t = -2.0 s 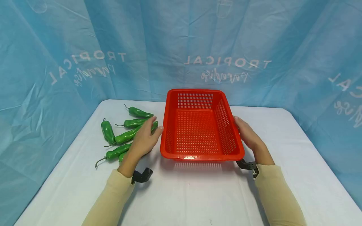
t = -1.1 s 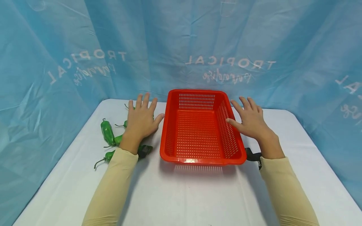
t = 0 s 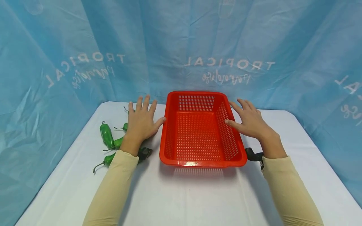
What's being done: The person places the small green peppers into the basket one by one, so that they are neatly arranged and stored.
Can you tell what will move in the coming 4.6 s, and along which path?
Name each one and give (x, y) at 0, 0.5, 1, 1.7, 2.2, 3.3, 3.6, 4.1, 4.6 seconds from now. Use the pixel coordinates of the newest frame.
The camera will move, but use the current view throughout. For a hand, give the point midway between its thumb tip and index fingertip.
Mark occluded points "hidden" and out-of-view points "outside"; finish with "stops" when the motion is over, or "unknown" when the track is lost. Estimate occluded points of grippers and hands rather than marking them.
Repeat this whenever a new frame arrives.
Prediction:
left hand: (160, 109) (158, 114) (153, 120) (149, 129) (144, 133) (110, 130) (104, 133) (107, 137) (108, 137)
right hand: (229, 112) (230, 113) (238, 117) (237, 118) (234, 114) (230, 115) stops

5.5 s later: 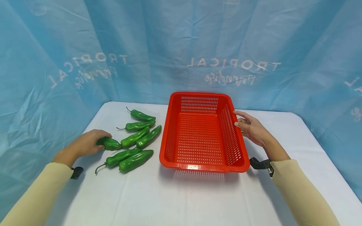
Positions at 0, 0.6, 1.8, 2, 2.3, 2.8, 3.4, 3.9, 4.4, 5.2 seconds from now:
small green pepper: (109, 144) (98, 135) (141, 129) (144, 130) (147, 129) (164, 119) (187, 110) (202, 117) (208, 134) (209, 149)
left hand: (108, 143) (99, 137) (142, 124) (145, 124) (148, 124) (166, 115) (192, 106) (207, 115) (214, 133) (217, 150)

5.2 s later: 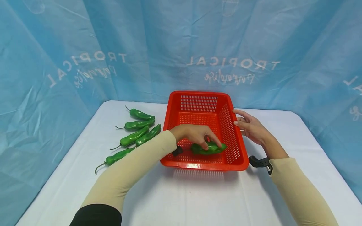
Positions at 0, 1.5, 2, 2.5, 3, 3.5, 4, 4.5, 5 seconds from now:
small green pepper: (208, 148) (207, 159) stops
left hand: (216, 149) (214, 162) (215, 157) (212, 146) (195, 136) (157, 136) (138, 155) (136, 161) (137, 161)

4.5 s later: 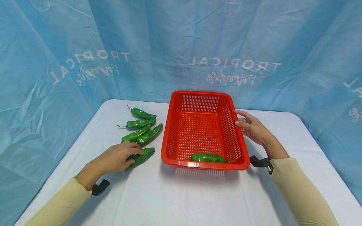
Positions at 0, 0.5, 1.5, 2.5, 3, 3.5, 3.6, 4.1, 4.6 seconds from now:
small green pepper: (141, 158) (142, 158) (142, 158) (142, 157) (140, 154) (140, 136) (143, 132) (159, 120) (178, 111)
left hand: (138, 159) (139, 160) (140, 161) (142, 160) (141, 157) (142, 137) (143, 132) (160, 118) (179, 110)

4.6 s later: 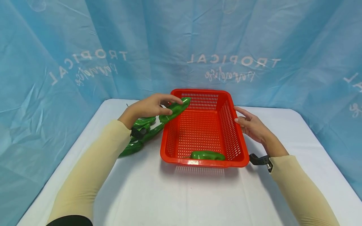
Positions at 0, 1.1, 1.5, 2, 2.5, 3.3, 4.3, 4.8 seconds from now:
small green pepper: (175, 110) (191, 121) (197, 124) (199, 129) (205, 136) (207, 142) stops
left hand: (178, 109) (195, 120) (200, 123) (204, 129) (210, 137) (213, 142) stops

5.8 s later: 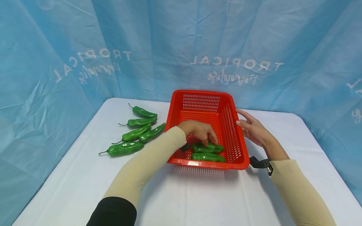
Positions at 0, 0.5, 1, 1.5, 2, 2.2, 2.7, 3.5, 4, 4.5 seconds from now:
left hand: (213, 146) (211, 136) (179, 129) (142, 140) (135, 144) (131, 146) (127, 150) (129, 150) (131, 150) (136, 144)

